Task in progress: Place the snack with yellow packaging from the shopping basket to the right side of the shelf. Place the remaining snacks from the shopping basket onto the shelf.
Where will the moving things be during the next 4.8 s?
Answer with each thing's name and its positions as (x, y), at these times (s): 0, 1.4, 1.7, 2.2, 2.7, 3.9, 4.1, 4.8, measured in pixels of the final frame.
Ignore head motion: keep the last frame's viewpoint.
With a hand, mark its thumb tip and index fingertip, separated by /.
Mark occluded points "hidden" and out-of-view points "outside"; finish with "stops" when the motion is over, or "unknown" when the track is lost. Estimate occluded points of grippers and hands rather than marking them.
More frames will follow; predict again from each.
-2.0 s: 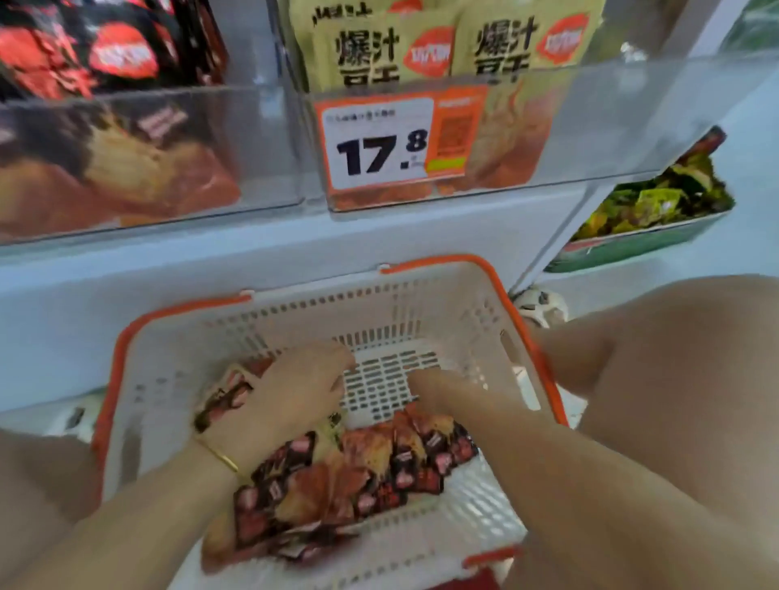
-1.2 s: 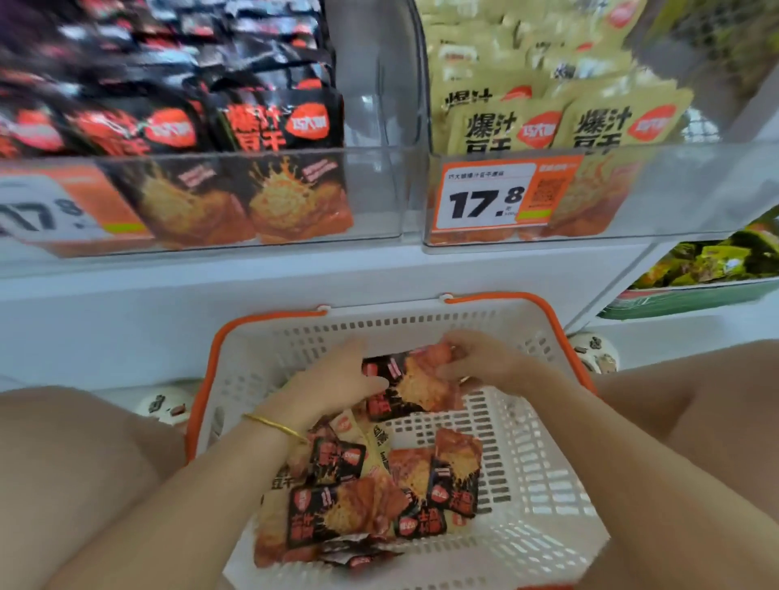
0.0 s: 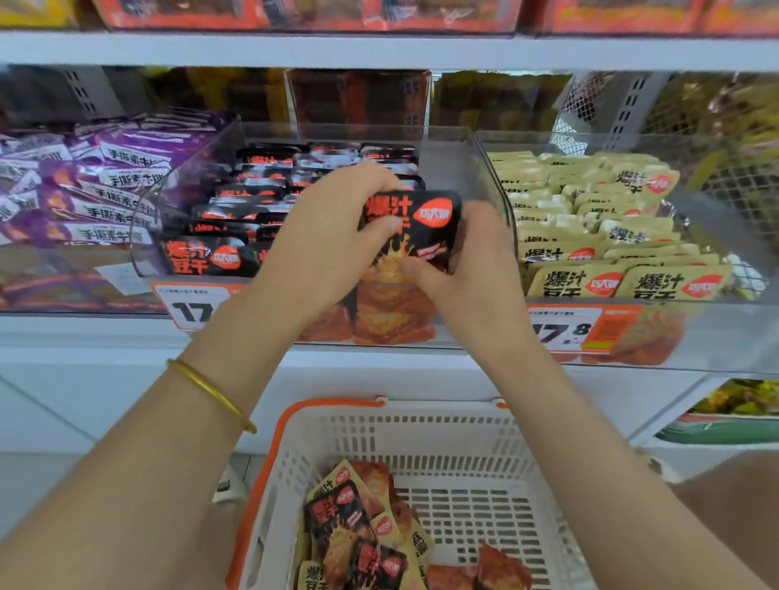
black dried tofu snack packet: (408, 255) (413, 299) stops
black dried tofu snack packet: (502, 571) (502, 571) outside (582, 477) outside (659, 196) (645, 200) (613, 131)
left hand: (394, 211)/(399, 188) (465, 487)/(476, 487) (462, 495)/(471, 492) (517, 457)/(519, 449) (718, 171)/(691, 162) (663, 232)/(632, 202) (659, 227)/(630, 199) (555, 154)/(565, 89)
right hand: (404, 252)/(436, 219) outside/(496, 538) outside (580, 471)/(569, 433) outside (655, 222)/(664, 224) (648, 228)/(643, 239) (680, 159)/(689, 153)

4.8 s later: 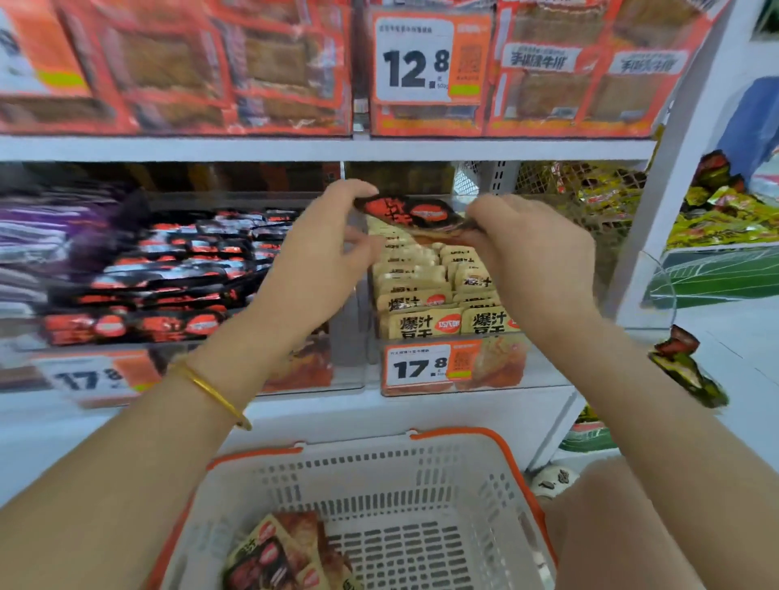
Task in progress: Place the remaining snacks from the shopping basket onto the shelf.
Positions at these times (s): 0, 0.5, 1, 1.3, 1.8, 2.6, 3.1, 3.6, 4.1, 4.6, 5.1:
black dried tofu snack packet: (414, 214) (258, 289) (260, 324) (272, 351) (270, 349) (258, 345) stops
left hand: (379, 230)/(380, 183) (220, 277)/(209, 272) (234, 282)/(231, 270) (237, 322)/(230, 311) (241, 290)/(248, 297) (247, 281)/(255, 268) (249, 274)/(277, 266) (263, 287)/(266, 280) (249, 270)/(275, 264) (238, 272)/(259, 254) (270, 267)/(279, 264)
right hand: (471, 230)/(478, 226) (289, 301)/(297, 277) (284, 287)/(287, 265) (289, 314)/(289, 293) (277, 292)/(316, 281) (294, 273)/(322, 272) (294, 288)/(301, 284) (320, 310)/(311, 269) (304, 296)/(316, 275) (291, 289)/(303, 277) (301, 273)/(310, 284)

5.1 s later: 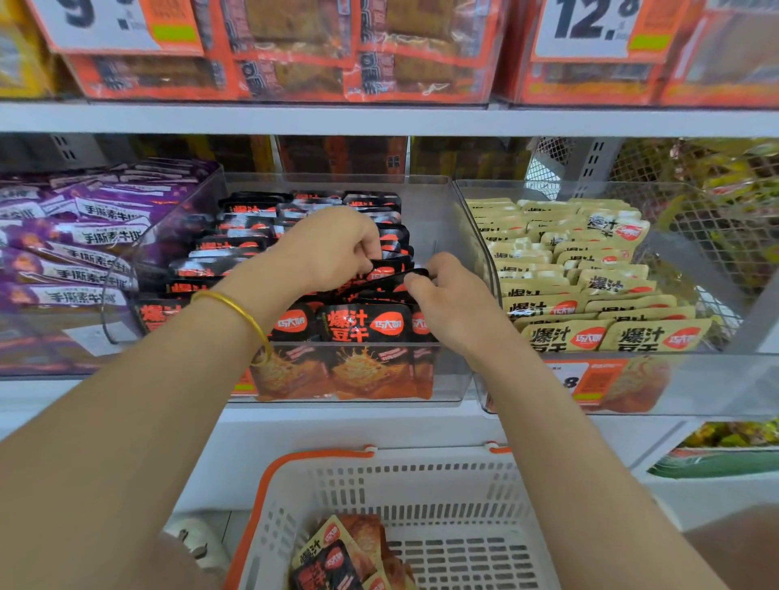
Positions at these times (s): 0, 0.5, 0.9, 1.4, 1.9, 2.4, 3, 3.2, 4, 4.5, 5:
left hand: (368, 258)/(374, 255) (371, 263)/(380, 260) (344, 254)/(349, 258) (323, 258)/(353, 256) (352, 248)/(367, 252) (360, 266)/(374, 250) (377, 269)/(377, 262) (359, 255)/(365, 248) (334, 276)/(333, 276) (360, 270)/(353, 264) (356, 276)/(338, 263)
right hand: (409, 267)/(416, 279) (417, 268)/(414, 296) (414, 259)/(406, 267) (401, 270)/(403, 280) (389, 274)/(391, 285) (423, 282)/(421, 292) (423, 281)/(411, 285) (408, 287)/(393, 289) (401, 296)/(403, 290) (402, 311)/(394, 312) (351, 304)/(369, 296)

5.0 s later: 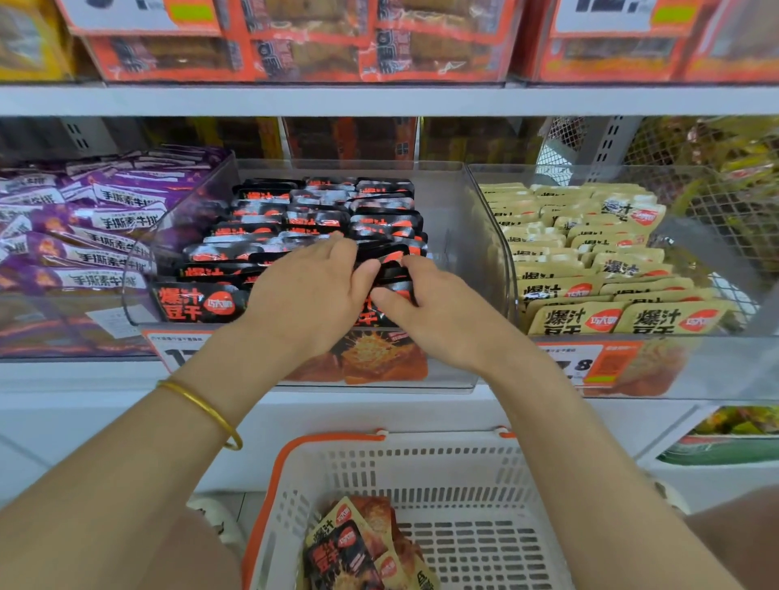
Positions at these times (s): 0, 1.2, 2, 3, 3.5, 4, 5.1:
black dried tofu snack packet: hidden outside (376, 456) (212, 307) (193, 316) (193, 316) hidden
black dried tofu snack packet: (341, 558) (341, 558) (341, 558) (341, 558) (341, 558) (341, 558) (165, 263)
left hand: (371, 258)/(352, 247) (395, 528)/(390, 530) (364, 453)/(352, 409) (179, 306)/(193, 278) (362, 475)/(364, 470) (358, 498)/(353, 493) (121, 224)/(106, 210)
right hand: (366, 286)/(383, 279) outside/(460, 587) (425, 462)/(423, 423) (211, 264)/(213, 272) (396, 505)/(388, 504) outside (171, 229)/(177, 210)

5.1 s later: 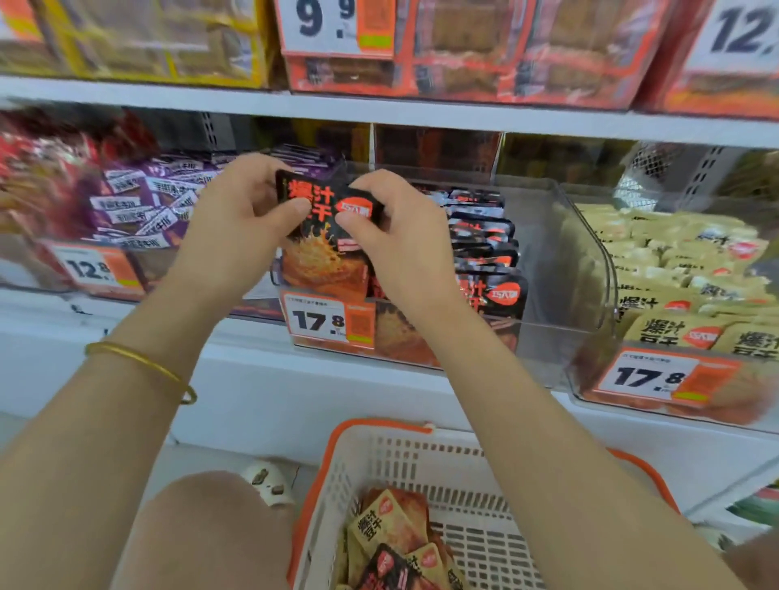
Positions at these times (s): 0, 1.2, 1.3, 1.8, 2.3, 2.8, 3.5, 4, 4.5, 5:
black dried tofu snack packet: (325, 235) (322, 286) stops
black dried tofu snack packet: (387, 572) (387, 572) (387, 572) outside (415, 470) (411, 241) (407, 312) (394, 305) stops
black dried tofu snack packet: outside outside outside outside outside outside outside outside outside (462, 533)
left hand: (300, 200)/(303, 186) (300, 272)/(299, 258) (382, 347)/(384, 342) (417, 462)/(410, 460) (411, 451)/(411, 435) (410, 203)/(419, 192) (402, 280)/(396, 276) (448, 382)/(455, 376) (443, 497)/(438, 496) (438, 495)/(430, 483)
right hand: (340, 207)/(343, 193) (364, 280)/(376, 273) (408, 345)/(408, 341) (408, 587)/(414, 564) (426, 470)/(423, 463) (423, 232)/(424, 215) (417, 275)/(422, 270) (518, 354)/(509, 341) outside (478, 541)/(481, 539)

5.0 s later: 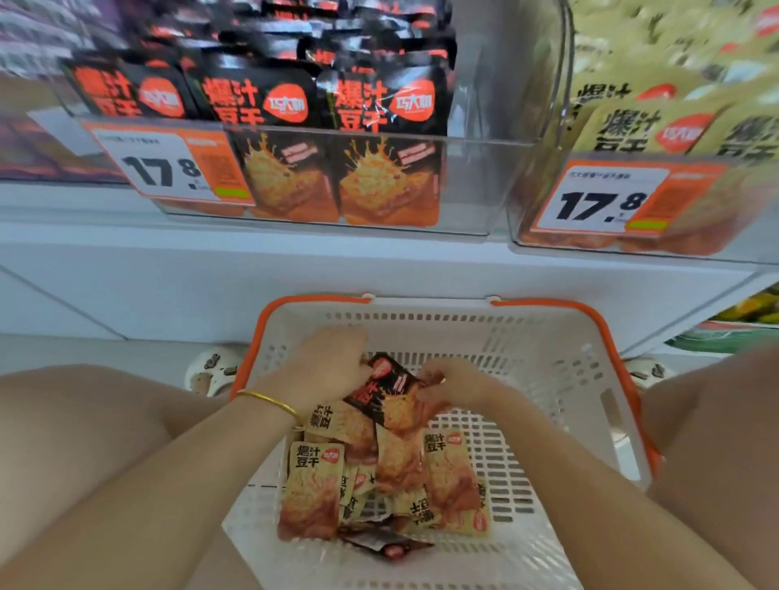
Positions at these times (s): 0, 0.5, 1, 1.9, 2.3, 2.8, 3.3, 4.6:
black dried tofu snack packet: (392, 393) (280, 176) (194, 13) (288, 156) (270, 153) stops
black dried tofu snack packet: (387, 544) (387, 544) (387, 544) (387, 544) (387, 544) (387, 544) (388, 540) (90, 11)
left hand: (371, 361)/(365, 351) (272, 144)/(246, 140) outside (251, 112)/(243, 93) (323, 282)/(334, 277) (343, 370)/(333, 378) (354, 375)/(347, 378) (94, 55)/(80, 14)
right hand: (419, 395)/(420, 393) (308, 174)/(318, 118) (226, 4)/outside (277, 102)/(291, 86) (361, 281)/(353, 270) (350, 510)/(386, 499) (379, 528)/(401, 523) outside

